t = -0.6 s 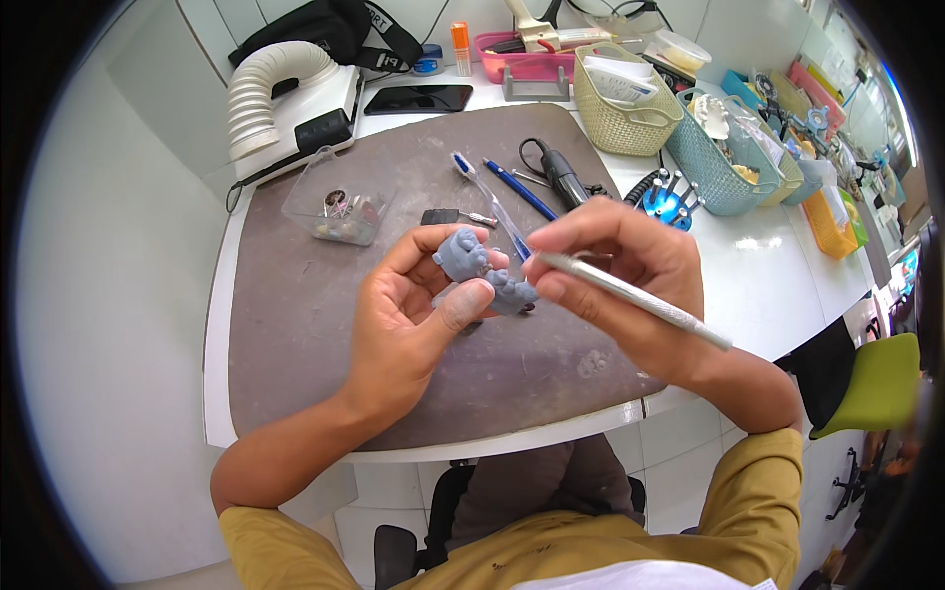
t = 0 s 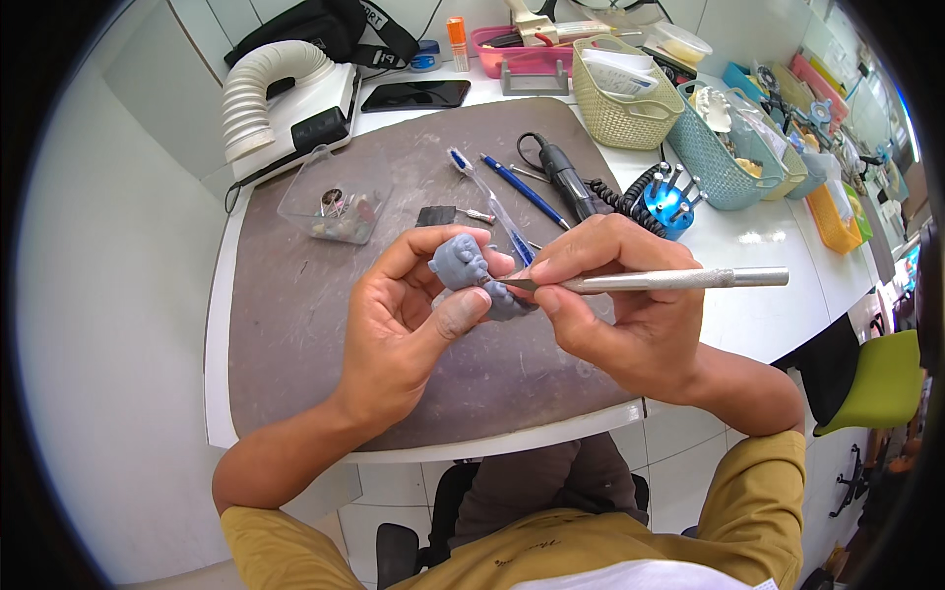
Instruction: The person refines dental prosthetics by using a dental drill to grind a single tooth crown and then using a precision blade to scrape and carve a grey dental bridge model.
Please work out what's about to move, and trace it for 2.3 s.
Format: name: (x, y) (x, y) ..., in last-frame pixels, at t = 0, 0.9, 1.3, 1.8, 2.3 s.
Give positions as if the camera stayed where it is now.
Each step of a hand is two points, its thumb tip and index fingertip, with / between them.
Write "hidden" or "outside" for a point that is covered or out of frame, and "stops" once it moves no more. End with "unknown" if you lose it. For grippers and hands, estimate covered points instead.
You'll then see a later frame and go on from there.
silver precision blade knife: (647, 280) (646, 272) (637, 243) (628, 232) (629, 238)
left hand: (482, 295)/(477, 236) (489, 302)/(482, 233) (483, 291)/(480, 208) (482, 292)/(490, 213) (476, 282)/(486, 222)
right hand: (545, 292)/(545, 271) (542, 291)/(535, 276) (543, 288)/(533, 270) (548, 283)/(534, 265) (549, 283)/(531, 258)

